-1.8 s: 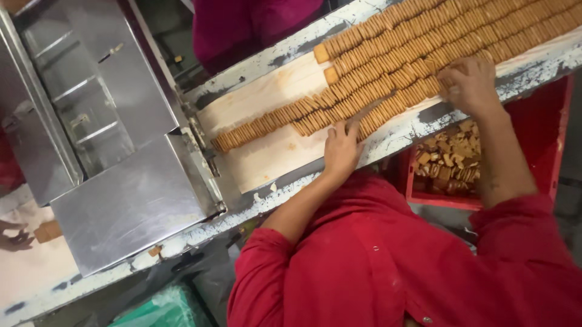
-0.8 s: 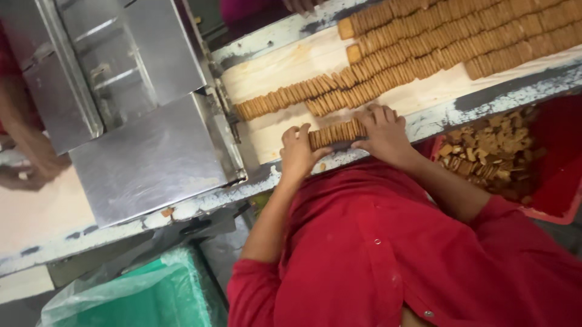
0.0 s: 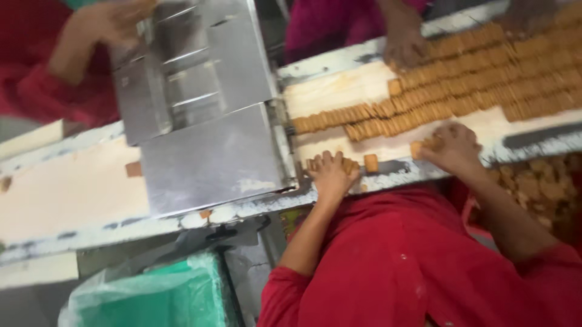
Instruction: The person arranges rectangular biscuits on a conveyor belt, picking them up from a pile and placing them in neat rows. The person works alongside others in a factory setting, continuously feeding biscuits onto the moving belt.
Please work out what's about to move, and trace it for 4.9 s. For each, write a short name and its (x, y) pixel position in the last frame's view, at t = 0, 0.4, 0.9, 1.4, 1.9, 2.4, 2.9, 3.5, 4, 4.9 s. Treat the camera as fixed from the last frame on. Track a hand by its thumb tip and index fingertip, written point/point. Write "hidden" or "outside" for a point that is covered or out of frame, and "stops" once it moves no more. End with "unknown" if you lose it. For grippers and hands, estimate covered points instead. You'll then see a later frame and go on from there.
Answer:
stack of rectangular biscuits: (335, 166) (227, 107) (97, 24) (97, 24) (97, 24) (97, 24) hidden hidden hidden hidden
stack of rectangular biscuits: (429, 146) (418, 142) (310, 67) (175, 81) (160, 7) (160, 7) hidden hidden hidden hidden
stack of rectangular biscuits: hidden hidden hidden hidden (336, 117) (358, 127) (358, 134) (317, 143) (309, 154) (61, 130)
stack of rectangular biscuits: hidden hidden hidden hidden (380, 104) (398, 113) (394, 120) (360, 134) (365, 135) (344, 136)
left hand: (355, 168)/(339, 156) (270, 121)/(247, 94) (130, 66)/(139, 57) (105, 74)/(109, 71) (174, 73)/(144, 52) (353, 145)/(338, 122) (349, 152)/(336, 130) (338, 141)/(313, 129) (335, 148)/(319, 134) (188, 92)/(168, 86)
right hand: (420, 156)/(435, 136) (408, 154)/(419, 133) (292, 97)/(293, 64) (148, 96)/(150, 70) (396, 110)/(412, 75) (415, 121)/(413, 103) (412, 125)/(408, 109) (341, 147)/(354, 121) (354, 145)/(364, 122) (332, 154)/(342, 130)

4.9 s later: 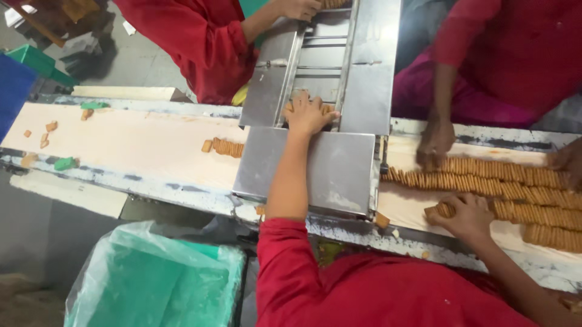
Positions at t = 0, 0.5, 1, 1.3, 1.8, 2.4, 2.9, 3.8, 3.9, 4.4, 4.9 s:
stack of rectangular biscuits: (311, 109) (272, 51) (272, 51) (272, 51) hidden hidden hidden hidden hidden hidden hidden
stack of rectangular biscuits: (442, 211) (337, 97) (319, 79) (319, 79) hidden hidden hidden hidden hidden hidden hidden
stack of rectangular biscuits: hidden hidden hidden hidden hidden (551, 233) (550, 230) (457, 214) (456, 209) (429, 212) (437, 192)
stack of rectangular biscuits: hidden hidden hidden hidden hidden outside outside (497, 233) (494, 228) (506, 239) (502, 237)
left hand: (335, 115)/(319, 104) (270, 71)/(281, 70) (276, 77)/(280, 76) (284, 80)/(278, 73) (412, 198)/(421, 187) (520, 252)/(521, 228) (519, 244)/(525, 218) (471, 223)/(444, 200) (468, 223)/(441, 203) (448, 224)/(423, 206) (445, 219)/(439, 191)
right hand: (428, 221)/(445, 204) (327, 105)/(336, 87) (318, 84)/(326, 60) (374, 159)/(377, 135) (401, 241)/(397, 224) outside outside (475, 229)/(497, 216) (474, 230)/(495, 217) (501, 246)/(520, 233) (489, 240)/(508, 224)

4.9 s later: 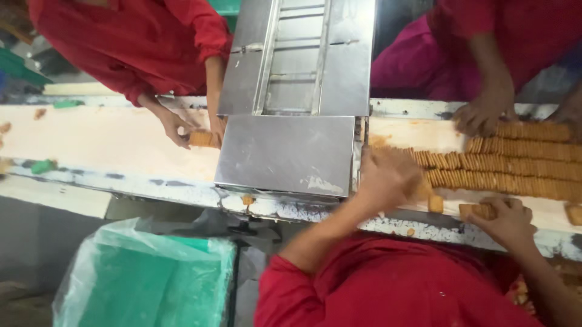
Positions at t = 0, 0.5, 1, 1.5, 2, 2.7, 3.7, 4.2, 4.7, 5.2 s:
stack of rectangular biscuits: (405, 173) (286, 84) (267, 30) (267, 30) hidden hidden hidden hidden hidden hidden
stack of rectangular biscuits: (478, 211) (420, 111) (286, 85) (301, 25) (301, 25) hidden hidden hidden hidden hidden
stack of rectangular biscuits: hidden hidden hidden (388, 154) (439, 170) (427, 180) (418, 190) (282, 85) (318, 0) (318, 0)
stack of rectangular biscuits: hidden hidden hidden (448, 159) (485, 181) (448, 191) (443, 187) (440, 173) (296, 62) (312, 32)
left hand: (417, 198)/(412, 171) (295, 54)/(279, 43) (249, 55)/(232, 52) (368, 129)/(328, 89) (409, 187)/(405, 163) (411, 189)/(403, 171) (428, 214)/(424, 194) (298, 91)/(287, 80) (251, 37)/(244, 32) (258, 31)/(250, 24)
right hand: (464, 216)/(483, 199) (398, 130)/(414, 103) (264, 95)/(272, 69) (457, 167)/(483, 142) (510, 192)/(513, 177) (467, 202)/(469, 179) (437, 202)/(447, 181) (426, 187)/(432, 164) (270, 67)/(277, 46) (332, 102)/(333, 78)

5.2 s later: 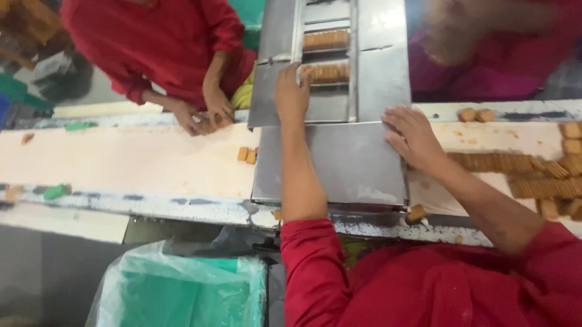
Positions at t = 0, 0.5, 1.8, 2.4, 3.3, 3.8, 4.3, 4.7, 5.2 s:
stack of rectangular biscuits: hidden hidden outside outside (569, 229) (517, 222) (489, 226) (473, 237) (339, 120)
stack of rectangular biscuits: hidden hidden outside outside outside (516, 233) (534, 238) (513, 235) (512, 195)
small clump of biscuits: (416, 213) (432, 236) hidden hidden hidden hidden hidden hidden hidden
left hand: (308, 71)/(298, 65) (456, 194)/(459, 176) (497, 233)/(508, 224) (520, 244)/(526, 226) (491, 240)/(500, 218) (480, 240)/(464, 210) (473, 234)/(449, 208) (462, 246)/(450, 224) (347, 109)/(332, 103)
right hand: (389, 139)/(388, 115) (444, 243)/(434, 229) outside outside outside (500, 248)/(509, 218) (506, 238)/(520, 227) (503, 247)/(513, 225) (503, 208)/(514, 181)

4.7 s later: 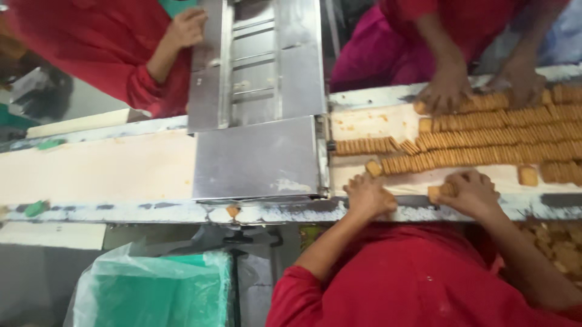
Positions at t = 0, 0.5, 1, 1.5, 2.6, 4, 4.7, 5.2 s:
stack of rectangular biscuits: (377, 195) (249, 98) (238, 40) (238, 40) hidden hidden hidden hidden
stack of rectangular biscuits: (444, 192) (430, 153) (228, 74) (258, 57) hidden hidden hidden hidden
stack of rectangular biscuits: hidden hidden hidden (384, 166) (389, 166) (370, 144) (226, 46) (226, 46)
stack of rectangular biscuits: hidden hidden hidden hidden (427, 169) (409, 164) (335, 85) (248, 72)
left hand: (390, 206)/(383, 186) (271, 86)/(260, 81) (210, 60)/(207, 59) (254, 64)/(235, 49) (377, 180)/(376, 155) (381, 153)/(388, 126) (193, 50)/(206, 39) (203, 54)/(209, 54)
right hand: (437, 204)/(449, 182) (425, 166)/(436, 139) (222, 81)/(231, 63) (413, 150)/(416, 125) (458, 169)/(450, 159) (394, 175)/(410, 154) (325, 102)/(328, 74) (232, 82)/(236, 57)

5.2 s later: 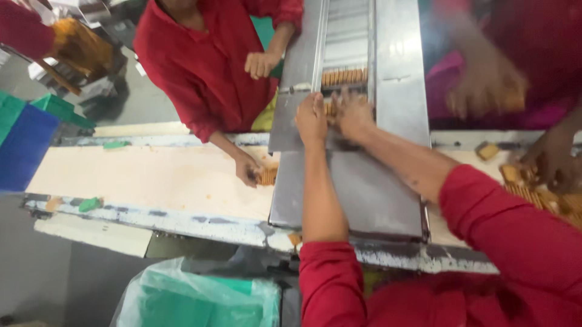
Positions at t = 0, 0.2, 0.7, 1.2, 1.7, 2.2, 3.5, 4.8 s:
stack of rectangular biscuits: (336, 109) (355, 73) (355, 73) (355, 73) hidden hidden hidden hidden
stack of rectangular biscuits: hidden hidden outside outside outside (539, 250) (349, 113) (387, 38)
left hand: (318, 93)/(317, 92) (319, 91)/(318, 91) (431, 171)/(426, 155) (575, 286)/(575, 253) outside (512, 257)/(525, 240) (340, 119)/(326, 90) (470, 227)/(469, 199)
right hand: (326, 119)/(333, 94) (363, 142)/(367, 114) outside outside outside (561, 271)/(550, 244) (369, 112)/(361, 105) (577, 230)/(579, 206)

